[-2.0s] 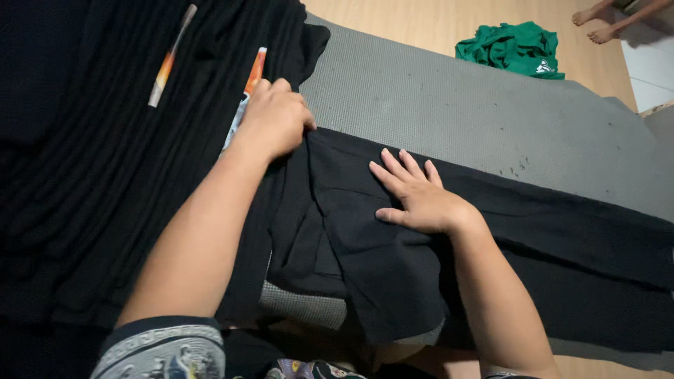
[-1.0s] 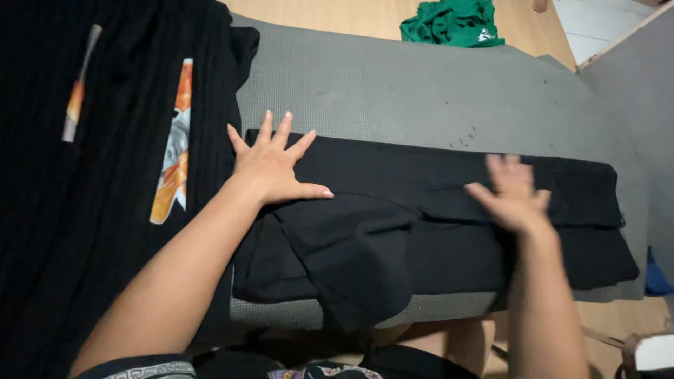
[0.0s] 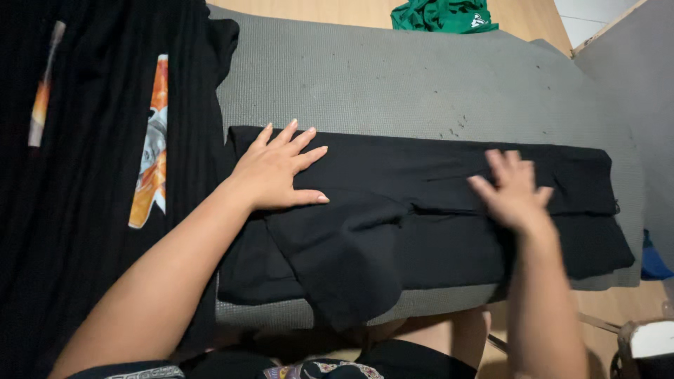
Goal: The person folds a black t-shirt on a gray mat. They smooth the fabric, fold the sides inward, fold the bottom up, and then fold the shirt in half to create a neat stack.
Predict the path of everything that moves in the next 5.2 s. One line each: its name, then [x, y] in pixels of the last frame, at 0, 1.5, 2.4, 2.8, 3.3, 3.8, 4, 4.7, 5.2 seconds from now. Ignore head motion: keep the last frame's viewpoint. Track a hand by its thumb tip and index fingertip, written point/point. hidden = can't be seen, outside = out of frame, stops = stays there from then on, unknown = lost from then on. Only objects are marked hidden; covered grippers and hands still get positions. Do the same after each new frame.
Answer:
black t-shirt with red graphic: [421, 216] [399, 229] [410, 209] [413, 206] [416, 211] [403, 212] [395, 214] [399, 208] [401, 208]
left hand: [328, 207]/[323, 157] [309, 145]/[332, 171] [302, 173]/[284, 129] [293, 204]/[286, 127] [293, 182]/[276, 145] [288, 163]/[279, 125] [290, 158]/[294, 124] [278, 152]/[275, 120] [279, 175]/[269, 122]
right hand: [475, 184]/[491, 160] [372, 233]/[368, 231] [385, 170]/[376, 161] [387, 181]/[377, 175] [393, 163]/[388, 138] [393, 145]/[394, 125] [386, 143]/[406, 117] [419, 128]/[418, 111] [399, 133]/[419, 112]

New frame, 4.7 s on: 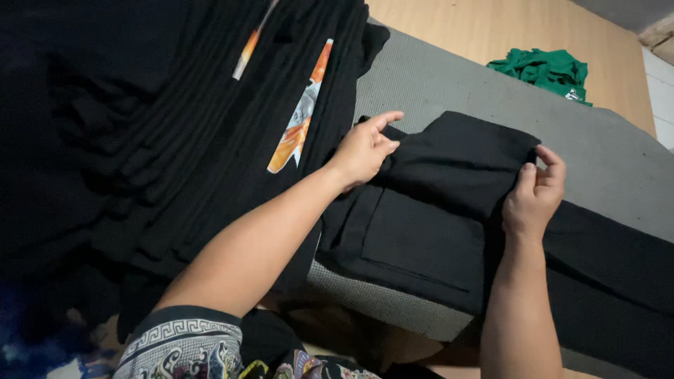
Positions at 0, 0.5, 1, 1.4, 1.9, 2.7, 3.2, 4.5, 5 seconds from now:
left hand: [398, 150]/[405, 121] [391, 170]/[398, 121] [404, 158]/[392, 165] [398, 157]/[387, 168] [406, 168]/[398, 170] [403, 176]/[397, 173] [393, 159]/[390, 167] [401, 161]/[394, 165] [425, 161]/[418, 164]
right hand: [534, 171]/[537, 155] [510, 170]/[535, 157] [524, 170]/[539, 152] [497, 188]/[510, 192] [504, 179]/[499, 162] [462, 196]/[470, 188] [520, 171]/[530, 168] [510, 183]/[525, 155] [529, 181]/[542, 157]

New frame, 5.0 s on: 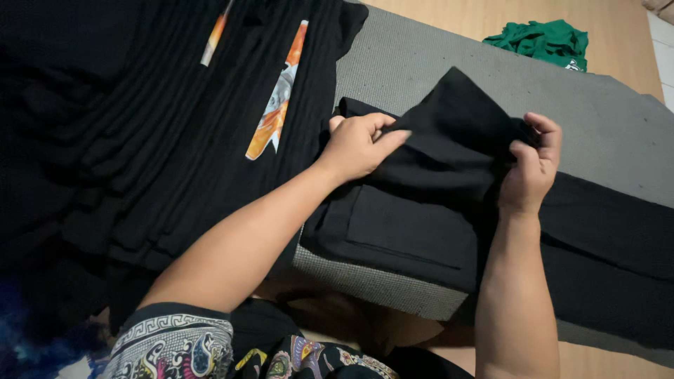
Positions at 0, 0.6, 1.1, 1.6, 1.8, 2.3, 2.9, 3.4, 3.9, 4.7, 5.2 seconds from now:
black t-shirt with red graphic: [487, 219] [489, 219] [485, 218] [469, 215] [468, 217] [483, 218] [485, 217] [486, 220] [485, 217] [484, 227] [489, 232]
left hand: [406, 138]/[401, 143] [421, 153]/[418, 138] [410, 151]/[418, 142] [432, 174]/[436, 169] [422, 157]/[426, 154] [390, 138]/[383, 130] [396, 139]/[374, 155] [378, 172]/[377, 143] [385, 153]/[390, 141] [410, 212]/[391, 129] [385, 139]/[383, 114]
right hand: [518, 152]/[530, 126] [526, 147]/[528, 146] [506, 156]/[508, 140] [477, 163]/[484, 164] [499, 149]/[490, 148] [481, 152]/[494, 140] [496, 179]/[487, 163] [472, 198]/[462, 186] [477, 180]/[477, 172] [420, 209]/[451, 151] [424, 225]/[449, 150]

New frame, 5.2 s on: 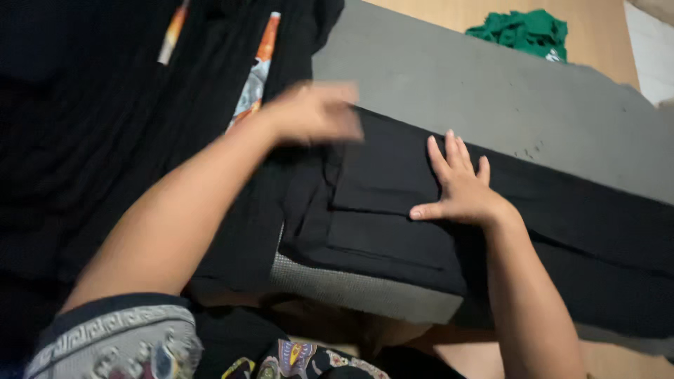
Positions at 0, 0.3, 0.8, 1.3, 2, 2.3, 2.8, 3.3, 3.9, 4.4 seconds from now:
black t-shirt with red graphic: [474, 230] [469, 229] [465, 235] [459, 243] [465, 214] [453, 219] [476, 222] [477, 225] [467, 222] [467, 224]
left hand: [364, 139]/[361, 111] [350, 99]/[331, 90] [345, 104]/[326, 60] [323, 105]/[331, 71] [351, 241]/[394, 158] [357, 169]/[381, 147] [392, 166]/[399, 128] [374, 207]/[379, 138] [366, 205]/[379, 136] [362, 209]/[376, 138]
right hand: [409, 225]/[431, 146] [415, 219]/[432, 148] [417, 213]/[428, 148] [405, 229]/[406, 164] [369, 254]/[366, 195] [326, 283]/[326, 213] [366, 251]/[365, 219] [463, 220]/[475, 193] [597, 219]/[631, 212] [481, 206]/[476, 178]

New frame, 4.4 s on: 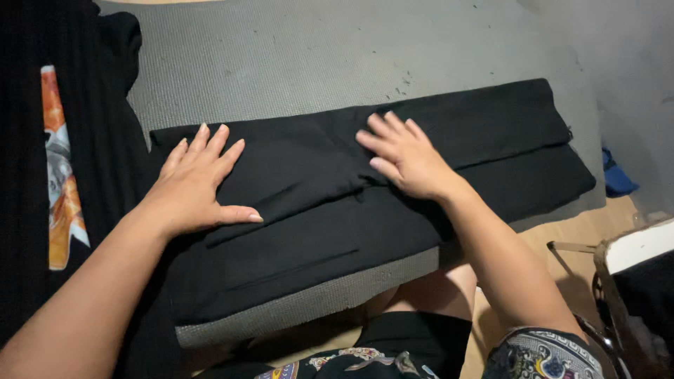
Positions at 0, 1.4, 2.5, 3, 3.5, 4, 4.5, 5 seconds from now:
black t-shirt with red graphic: [369, 189] [351, 188] [344, 191] [343, 194] [340, 194] [340, 194] [342, 188] [334, 197]
left hand: [260, 226]/[242, 147] [263, 222]/[242, 149] [261, 216]/[245, 146] [255, 217]/[240, 149] [256, 216]/[242, 150] [261, 214]/[248, 148] [276, 217]/[265, 155] [456, 193]/[441, 169]
right hand: [376, 166]/[361, 141] [474, 157]/[473, 138] [442, 199]/[446, 157] [528, 178]/[535, 143] [458, 123]/[451, 102] [465, 176]/[473, 142] [503, 190]/[528, 168] [508, 198]/[540, 183]

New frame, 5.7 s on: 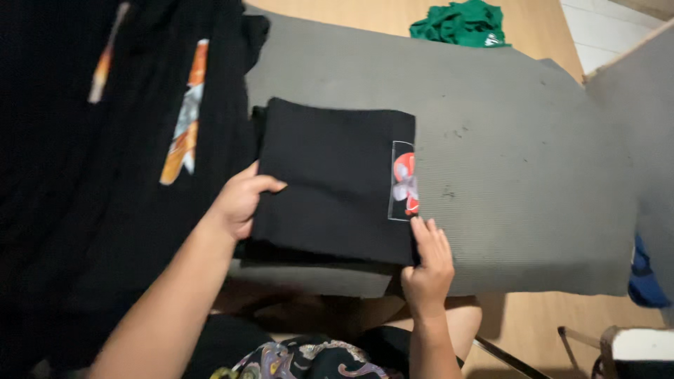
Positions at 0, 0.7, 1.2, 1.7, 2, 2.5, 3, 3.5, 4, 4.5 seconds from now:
black t-shirt with red graphic: [335, 181] [344, 167] [345, 171] [338, 187] [347, 186] [345, 189] [351, 185] [351, 185] [351, 180] [336, 181]
left hand: [282, 198]/[286, 165] [296, 181]/[282, 150] [282, 183]/[261, 156] [383, 195]/[362, 135] [350, 205]/[327, 146] [320, 207]/[311, 132] [283, 100]/[270, 119] [283, 109]/[270, 79] [283, 158]/[278, 108] [309, 235]/[322, 135]
right hand: [423, 262]/[414, 225] [453, 220]/[444, 184] [448, 237]/[434, 195] [419, 184]/[436, 128] [406, 139]/[405, 132] [421, 142]/[429, 149] [414, 126]/[426, 137] [411, 129]/[423, 137] [414, 128]/[423, 138] [364, 169]/[362, 126]

